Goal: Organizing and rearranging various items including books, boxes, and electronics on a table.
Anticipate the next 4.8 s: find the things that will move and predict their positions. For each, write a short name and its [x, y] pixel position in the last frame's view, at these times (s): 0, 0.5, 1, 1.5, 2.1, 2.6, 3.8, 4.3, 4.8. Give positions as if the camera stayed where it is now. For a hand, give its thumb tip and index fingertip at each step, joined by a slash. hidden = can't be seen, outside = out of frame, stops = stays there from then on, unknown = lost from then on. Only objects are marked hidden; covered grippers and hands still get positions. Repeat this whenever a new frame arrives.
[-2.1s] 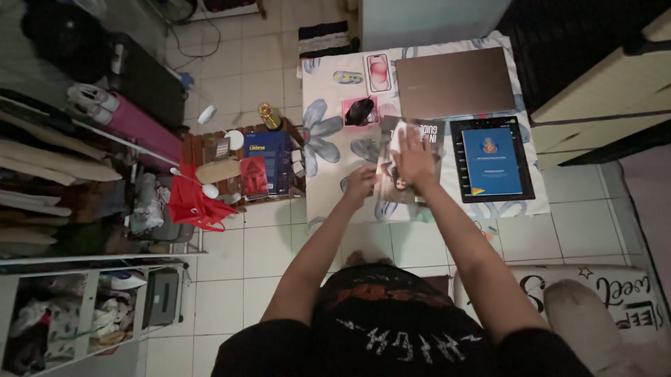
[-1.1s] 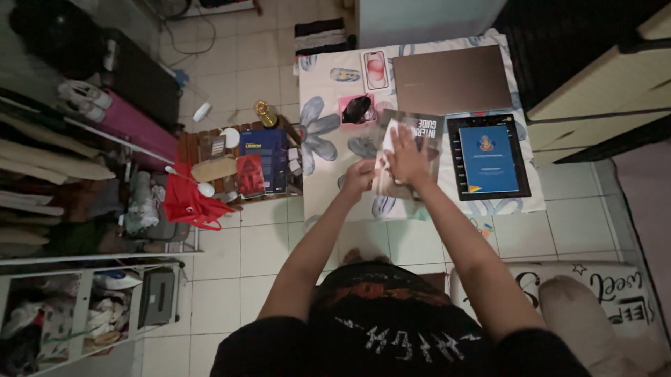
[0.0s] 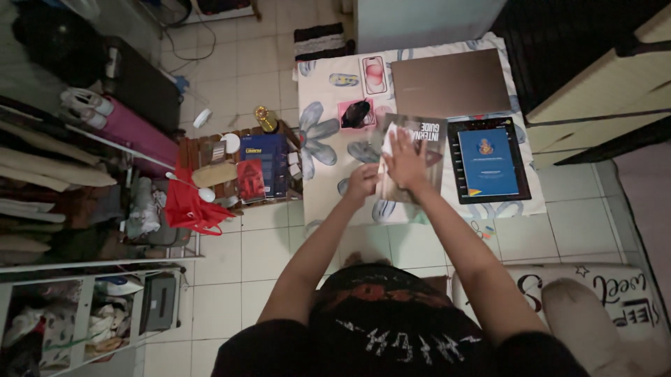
white tissue: [391, 139] [416, 136] [386, 148] [413, 125] [393, 149] [411, 136] [412, 130] [401, 152] [394, 129]
right hand: [384, 154]/[390, 131] [405, 148]/[415, 126] [379, 166]/[383, 142] [397, 145]/[406, 123] [383, 165]/[390, 144] [398, 149]/[409, 128] [399, 147]/[408, 126] [389, 169]/[398, 147] [385, 145]/[393, 123]

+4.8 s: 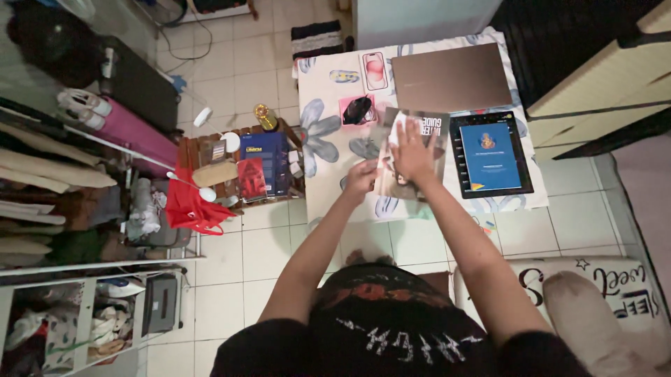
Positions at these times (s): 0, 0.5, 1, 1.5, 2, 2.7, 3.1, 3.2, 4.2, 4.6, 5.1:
International Guide magazine: [412, 155] [405, 147] [411, 157] [397, 150] [409, 155] [404, 148] [413, 150] [415, 150] [410, 141] [412, 152] [403, 143]
white tissue: [399, 128] [409, 142] [393, 133] [408, 142] [390, 144] [414, 137] [391, 138] [391, 135] [398, 138] [401, 124] [412, 139]
left hand: [382, 171]/[380, 160] [380, 164]/[375, 153] [382, 173]/[381, 161] [373, 168]/[370, 156] [381, 170]/[377, 158] [380, 165]/[375, 154] [384, 164]/[379, 153] [383, 165]/[378, 155] [380, 159]/[376, 147] [384, 168]/[380, 157] [379, 160]/[375, 150]
right hand: [391, 144]/[398, 121] [398, 157]/[407, 136] [385, 149]/[391, 126] [398, 155]/[406, 134] [382, 161]/[387, 138] [404, 149]/[414, 129] [384, 155]/[387, 132] [382, 153]/[385, 130] [387, 156]/[393, 132] [391, 138]/[400, 117] [401, 156]/[412, 136]

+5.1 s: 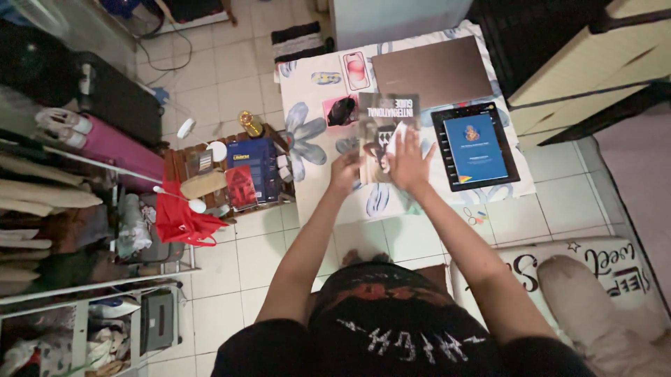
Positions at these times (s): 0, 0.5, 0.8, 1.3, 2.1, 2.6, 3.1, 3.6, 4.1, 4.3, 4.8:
white tissue: [397, 135] [377, 130] [399, 118] [383, 148] [403, 119] [379, 140] [399, 115] [394, 137] [383, 121] [396, 116] [388, 139]
right hand: [387, 153]/[398, 131] [369, 148]/[374, 124] [386, 137]/[394, 114] [374, 164]/[380, 142] [390, 137]/[401, 115] [371, 156]/[375, 134] [387, 132]/[396, 111] [383, 154]/[392, 132] [375, 137]/[381, 114] [385, 132]/[394, 111] [378, 156]/[385, 134]

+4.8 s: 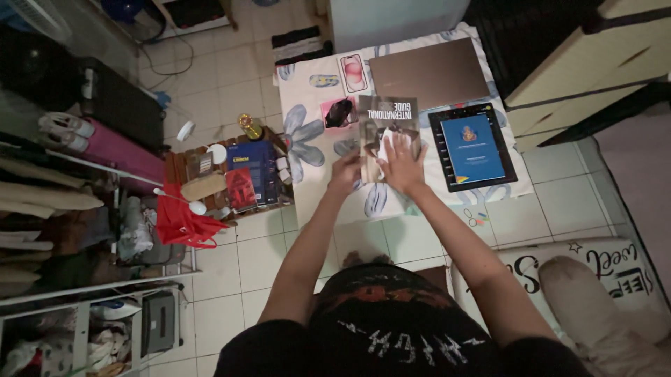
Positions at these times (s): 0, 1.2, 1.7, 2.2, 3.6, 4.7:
International Guide magazine: [389, 140] [393, 140] [399, 148] [390, 138] [387, 137] [453, 151]
white tissue: [388, 141] [393, 138] [381, 121] [396, 130] [412, 130] [489, 137]
left hand: [368, 158]/[363, 149] [370, 157]/[366, 148] [372, 166]/[369, 156] [369, 159]/[363, 147] [363, 153]/[358, 145] [441, 168]/[435, 158]
right hand: [378, 158]/[385, 136] [382, 154]/[390, 133] [372, 138]/[379, 115] [386, 144]/[396, 123] [406, 137]/[418, 122] [486, 144]/[491, 129]

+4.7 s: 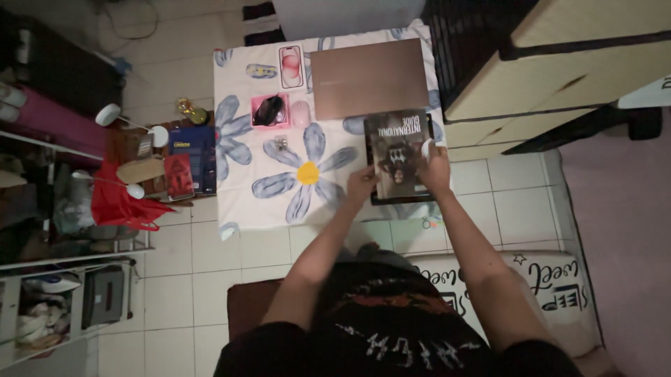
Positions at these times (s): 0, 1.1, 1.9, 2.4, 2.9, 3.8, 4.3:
International Guide magazine: [403, 155] [411, 165] [429, 160] stops
white tissue: [427, 149] [434, 145] [332, 141] [271, 138] [219, 139] [143, 154] [210, 176]
small red book: [178, 175] [178, 175] [178, 175] [178, 175] [178, 175] [178, 175] [197, 177]
left hand: [379, 174]/[375, 164] [364, 173]/[360, 165] [271, 158]/[266, 151] [220, 157]/[218, 152] [177, 159]/[170, 152] [127, 167]/[125, 160] [188, 187]/[182, 181]
right hand: [422, 157]/[430, 141] [431, 154]/[435, 139] [332, 150]/[333, 134] [271, 151]/[271, 136] [214, 154]/[213, 138] [145, 166]/[147, 150] [210, 183]/[211, 171]

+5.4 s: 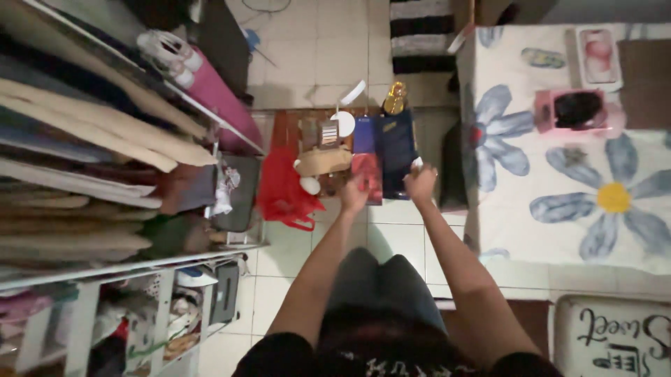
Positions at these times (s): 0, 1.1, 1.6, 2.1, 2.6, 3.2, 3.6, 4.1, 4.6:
white tissue: [416, 164] [489, 158] [562, 164] [643, 178] [663, 185] outside [636, 178] [669, 178] [634, 179]
dark blue UMKM book: [398, 153] [454, 131] [517, 137] [595, 155] [616, 158] [627, 180] [626, 186] [620, 187] [617, 184]
small red book: [366, 178] [405, 191] stops
left hand: [373, 179]/[367, 172] [431, 165]/[416, 159] [497, 170]/[473, 164] [575, 184]/[554, 173] [593, 182]/[571, 163] [583, 200]/[567, 178] [575, 201]/[559, 181] [581, 202]/[563, 183] [574, 200]/[552, 182]
right hand: [407, 174]/[418, 170] [487, 153]/[483, 153] [561, 157]/[552, 157] [642, 174]/[630, 175] [659, 183]/[650, 183] [657, 196]/outside [623, 200]/[623, 166] [655, 198]/[665, 167] [623, 197]/[620, 164]

